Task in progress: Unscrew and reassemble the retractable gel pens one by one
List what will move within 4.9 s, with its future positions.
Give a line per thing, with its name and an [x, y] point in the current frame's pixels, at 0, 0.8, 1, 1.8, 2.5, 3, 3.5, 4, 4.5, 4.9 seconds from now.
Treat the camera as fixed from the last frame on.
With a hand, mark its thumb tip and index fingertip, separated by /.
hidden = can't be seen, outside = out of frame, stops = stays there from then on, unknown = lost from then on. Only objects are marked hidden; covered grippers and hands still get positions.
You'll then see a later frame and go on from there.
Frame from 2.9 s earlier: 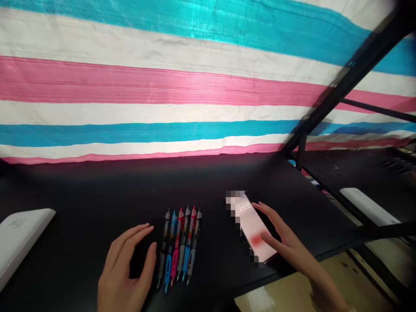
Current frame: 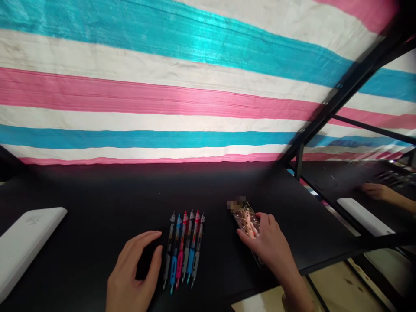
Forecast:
smartphone: [248, 228] [238, 216] [239, 216] [241, 220] [237, 221] [238, 220] stops
gray gel pen: [168, 250] [168, 250] [168, 250] [168, 250] [168, 250] [157, 252] [181, 232] [181, 237] [174, 238] [172, 241]
left hand: [157, 248]/[159, 236] [156, 249]/[159, 237] [158, 250]/[159, 237] [156, 251]/[157, 237] [146, 255]/[171, 250] [138, 244]/[159, 243] [158, 235]/[177, 226] [163, 238]/[176, 238] [152, 241]/[154, 237] [147, 245]/[149, 242]
right hand: [242, 227]/[253, 216] [232, 218]/[242, 207] [235, 220]/[243, 207] [246, 222]/[245, 208] [227, 199]/[224, 191] [233, 194]/[230, 190] unknown

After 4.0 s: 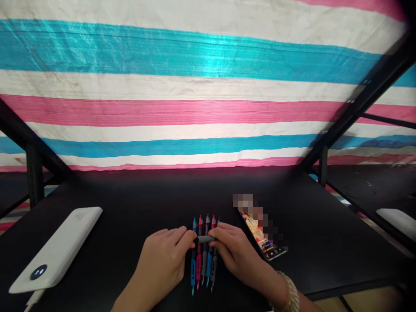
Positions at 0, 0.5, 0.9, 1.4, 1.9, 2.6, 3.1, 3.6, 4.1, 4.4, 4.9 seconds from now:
gray gel pen: [199, 239] [192, 239] [191, 243] [190, 248] [190, 254] [189, 255] [183, 254] [180, 256] [183, 255] [189, 260] [188, 258]
gray pen grip section: hidden hidden hidden hidden hidden hidden [230, 250] [234, 250] [230, 252] [214, 260] [212, 256]
left hand: [183, 239]/[194, 240] [173, 241]/[174, 237] [169, 244]/[170, 242] [168, 251]/[167, 247] [168, 258]/[166, 254] [166, 260]/[165, 254] [159, 258]/[159, 252] [152, 259]/[154, 254] [158, 258]/[159, 254] [169, 257]/[170, 256] [166, 258]/[167, 256]
right hand: [212, 238]/[212, 251] [215, 230]/[224, 254] [210, 241]/[213, 244] [222, 237]/[219, 253] [219, 247]/[220, 259] [218, 247]/[217, 254] [234, 249]/[234, 246] [240, 250]/[241, 245] [236, 251]/[236, 247] [220, 260]/[219, 259] [219, 258]/[219, 249]

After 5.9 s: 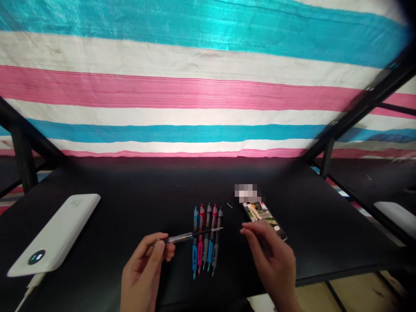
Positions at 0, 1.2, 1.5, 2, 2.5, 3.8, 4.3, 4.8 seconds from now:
gray gel pen: [184, 237] [178, 211] [178, 211] [189, 211] [193, 220] [192, 219] [177, 227] [183, 231]
gray pen grip section: hidden [253, 241] [253, 241] [253, 241] [253, 241] [252, 234] [242, 221] [232, 217]
small metal pen spring: [229, 205] hidden hidden [223, 188] [221, 201] hidden hidden hidden
left hand: [164, 242]/[164, 236] [170, 228]/[168, 220] [175, 227]/[172, 220] [177, 227]/[176, 221] [178, 231]/[178, 227] [181, 229]/[180, 225] [159, 239]/[159, 234] [161, 242]/[161, 236]
right hand: [244, 228]/[240, 226] [232, 199]/[231, 191] [228, 195]/[226, 188] [224, 187]/[222, 186] [229, 199]/[229, 198] [250, 239]/[256, 246] [247, 224]/[243, 221] [241, 217]/[237, 217]

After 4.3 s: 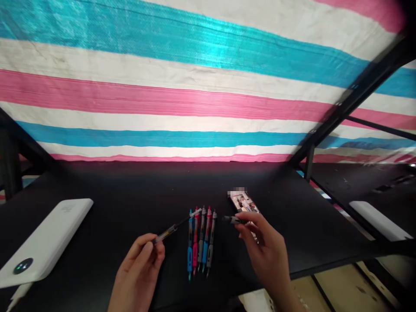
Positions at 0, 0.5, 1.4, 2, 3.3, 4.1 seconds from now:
gray gel pen: [173, 229] [179, 233] [184, 236] [182, 232] [183, 232] [179, 227]
gray pen grip section: [234, 220] [225, 216] hidden hidden hidden hidden
left hand: [155, 241]/[155, 237] [158, 243]/[157, 239] [168, 241]/[164, 237] [168, 236]/[163, 232] [166, 229]/[166, 230] [165, 225]/[167, 218]
right hand: [239, 223]/[236, 221] [234, 216]/[230, 217] [208, 231]/[202, 232] [206, 226]/[200, 223] [205, 233]/[209, 244] [195, 229]/[197, 256]

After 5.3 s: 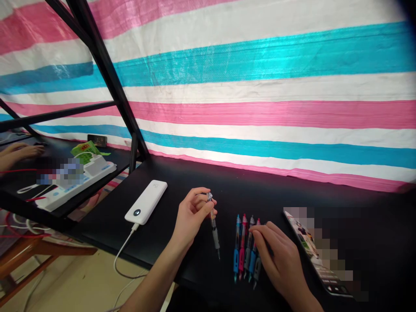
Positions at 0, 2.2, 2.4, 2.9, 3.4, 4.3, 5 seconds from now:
smartphone: [316, 253] [275, 165] [256, 158] [250, 155] [245, 152] stops
gray gel pen: [214, 225] [194, 230] stops
left hand: [215, 201]/[209, 192] [194, 204]/[195, 194] [193, 203]/[193, 193] [193, 202]/[194, 194] [194, 202]/[194, 194] [224, 235]/[239, 245] [233, 153]/[245, 147]
right hand: [255, 234]/[250, 237] [273, 160]/[279, 156] [255, 152]/[261, 147] unknown

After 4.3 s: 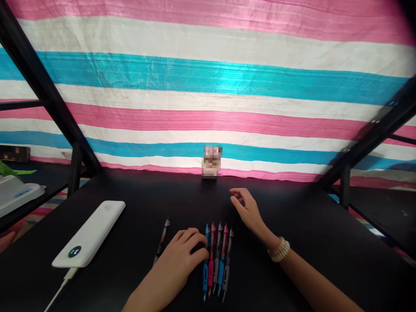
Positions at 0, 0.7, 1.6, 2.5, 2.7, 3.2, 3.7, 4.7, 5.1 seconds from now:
blue gel pen: [206, 262] [206, 262] [205, 230] [205, 240] [205, 240] [204, 231] [208, 237] [203, 232] [203, 235]
left hand: [193, 251]/[208, 258] [195, 164]/[206, 158] [192, 223]/[200, 223] [200, 231]/[203, 228] [199, 230]/[201, 232] [189, 228]/[197, 223] [189, 236]/[197, 225] [189, 230]/[197, 223] [190, 232]/[198, 225]
right hand: [230, 194]/[231, 191] [228, 200]/[228, 201] [222, 231]/[218, 244] [219, 240]/[215, 248] [225, 238]/[218, 247] [222, 227]/[221, 235] [223, 231]/[222, 235] [228, 218]/[228, 233] [227, 218]/[233, 236]

